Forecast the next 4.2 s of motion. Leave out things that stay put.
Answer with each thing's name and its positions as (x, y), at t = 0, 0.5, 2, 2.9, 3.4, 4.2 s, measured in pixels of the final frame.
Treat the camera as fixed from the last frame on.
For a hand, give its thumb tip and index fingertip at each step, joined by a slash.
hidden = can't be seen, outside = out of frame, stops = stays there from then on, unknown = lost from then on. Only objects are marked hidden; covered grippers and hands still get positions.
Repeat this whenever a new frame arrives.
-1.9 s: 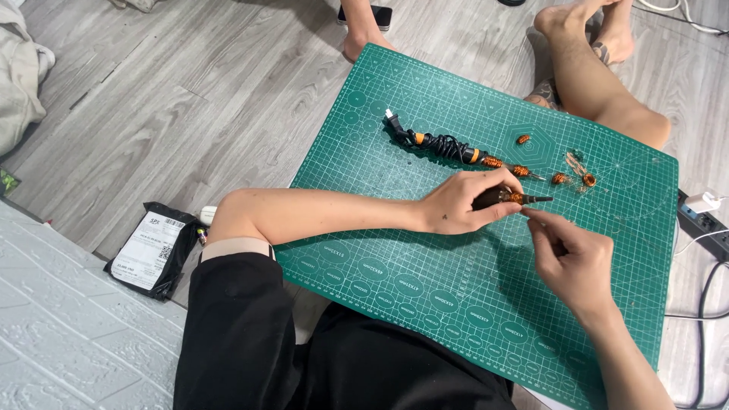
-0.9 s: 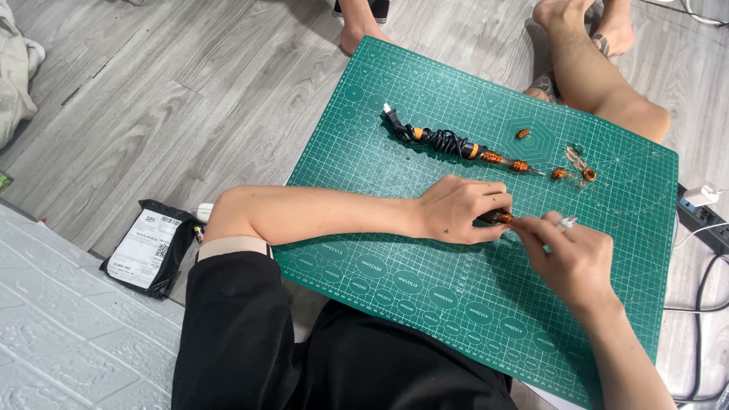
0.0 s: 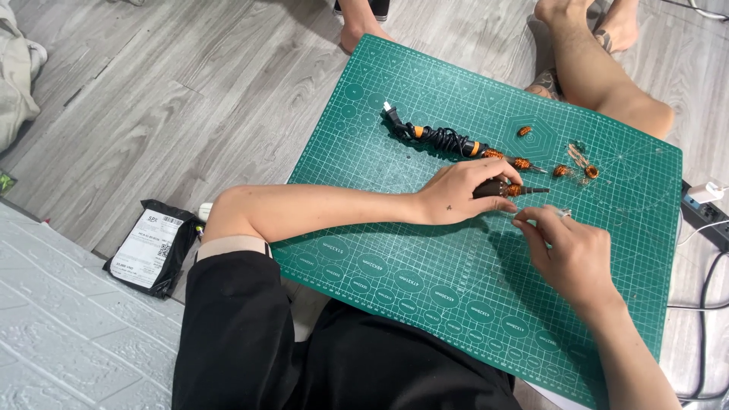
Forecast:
motor armature with copper windings: (489, 189) (493, 199) (501, 196) (495, 202) (493, 215) (497, 206)
left hand: (514, 212)/(516, 185) (513, 220)/(519, 196) (520, 209)/(519, 191) (514, 202)/(512, 198) (500, 227)/(526, 212) (521, 224)/(523, 197)

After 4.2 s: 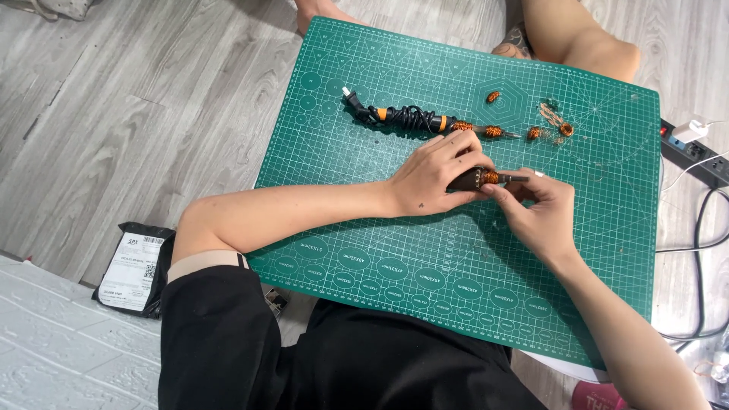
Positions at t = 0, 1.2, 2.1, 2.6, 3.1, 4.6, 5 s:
left hand: (491, 195)/(489, 167) (488, 183)/(481, 166) (484, 187)/(486, 172) (480, 192)/(497, 160) (483, 181)/(493, 161) (486, 181)/(494, 157) (485, 192)/(505, 147)
right hand: (489, 186)/(493, 177) (500, 176)/(495, 189) (494, 177)/(495, 187) (494, 181)/(489, 179) (500, 178)/(492, 175) (487, 186)/(490, 174) (497, 180)/(492, 163)

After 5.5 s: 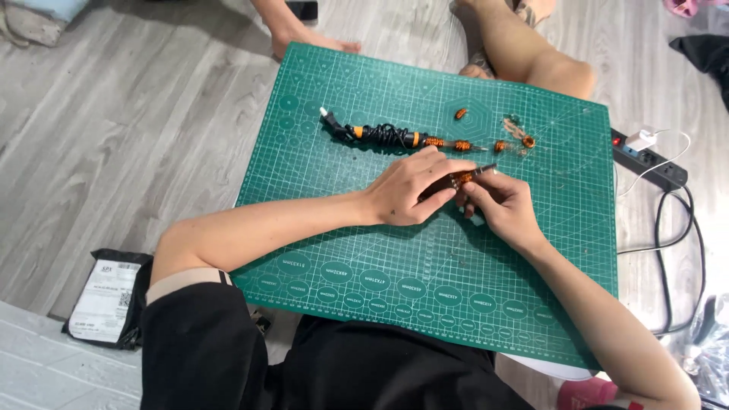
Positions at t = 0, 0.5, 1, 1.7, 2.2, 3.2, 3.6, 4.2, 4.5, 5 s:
right hand: (470, 185)/(461, 181) (465, 184)/(460, 201) (463, 187)/(452, 183) (465, 188)/(464, 193) (456, 194)/(455, 185) (456, 186)/(457, 197) (462, 188)/(458, 183) (461, 188)/(460, 186) (464, 187)/(461, 181) (461, 191)/(456, 180)

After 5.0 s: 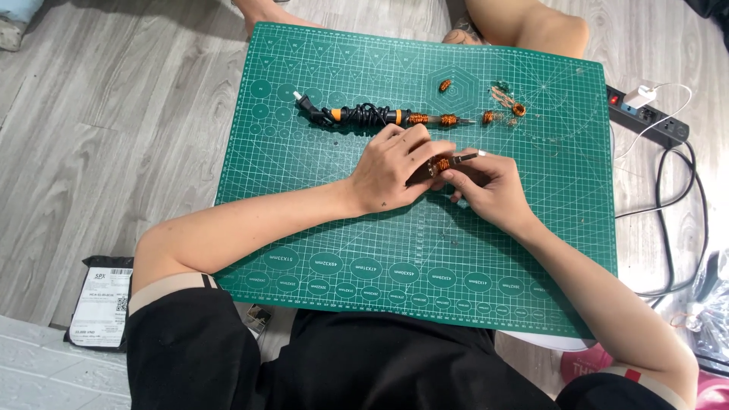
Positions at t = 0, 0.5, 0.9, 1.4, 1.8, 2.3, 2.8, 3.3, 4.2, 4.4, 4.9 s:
motor armature with copper windings: (423, 172) (426, 173) (420, 176) (412, 154) (413, 155) (403, 149) stops
left hand: (449, 175)/(456, 141) (444, 176)/(464, 146) (435, 176)/(456, 161) (425, 148)/(440, 150) (432, 148)/(441, 143) (393, 117)/(413, 129) (390, 112)/(413, 121) (388, 107)/(411, 118) (387, 106)/(409, 117) (389, 106)/(410, 117) (397, 108)/(417, 122)
right hand: (446, 173)/(440, 162) (451, 171)/(444, 165) (456, 166)/(454, 173) (439, 190)/(440, 194) (415, 198)/(417, 197) (417, 188)/(412, 188) (409, 196)/(416, 198) (430, 183)/(434, 188) (458, 169)/(457, 173) (466, 169)/(471, 175) (461, 178)/(462, 175)

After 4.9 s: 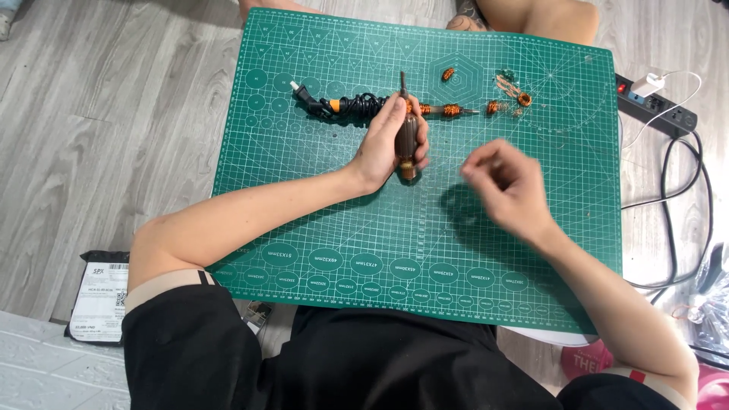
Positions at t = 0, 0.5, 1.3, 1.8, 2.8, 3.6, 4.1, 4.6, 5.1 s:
motor armature with copper windings: (407, 136) (412, 142) (424, 171) (433, 175) (434, 192) stops
left hand: (399, 97)/(420, 112) (407, 108)/(425, 122) (438, 171)/(455, 155) (454, 183)/(456, 160) (446, 203)/(455, 188) stops
right hand: (466, 170)/(466, 167) (507, 151)/(500, 113) (483, 169)/(461, 169) (482, 167)/(467, 171) (471, 179)/(470, 170) stops

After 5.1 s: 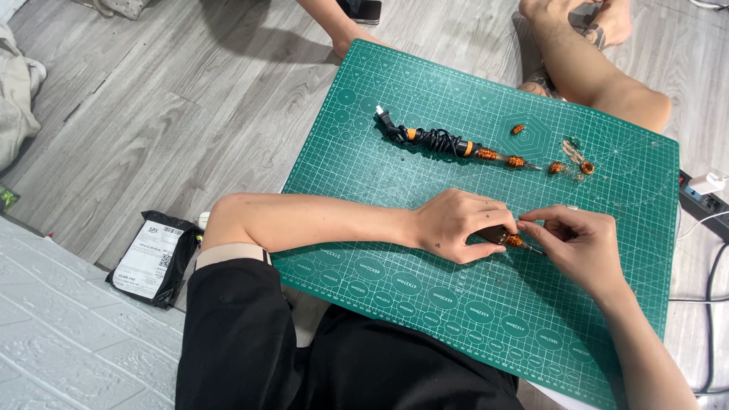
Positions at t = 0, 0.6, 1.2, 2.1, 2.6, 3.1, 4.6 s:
motor armature with copper windings: (491, 233) (491, 233) (492, 234) (493, 216) (491, 207) (498, 223) (500, 228)
left hand: (499, 245)/(510, 231) (500, 246)/(509, 232) (499, 244)/(508, 231) (518, 228)/(523, 214) (514, 214)/(515, 201) (512, 235)/(518, 215) (511, 238)/(524, 219)
right hand: (526, 228)/(525, 221) (526, 229)/(525, 221) (525, 228)/(523, 220) (532, 231)/(526, 226) (532, 225)/(528, 224) (543, 218)/(541, 225) (546, 212)/(537, 222)

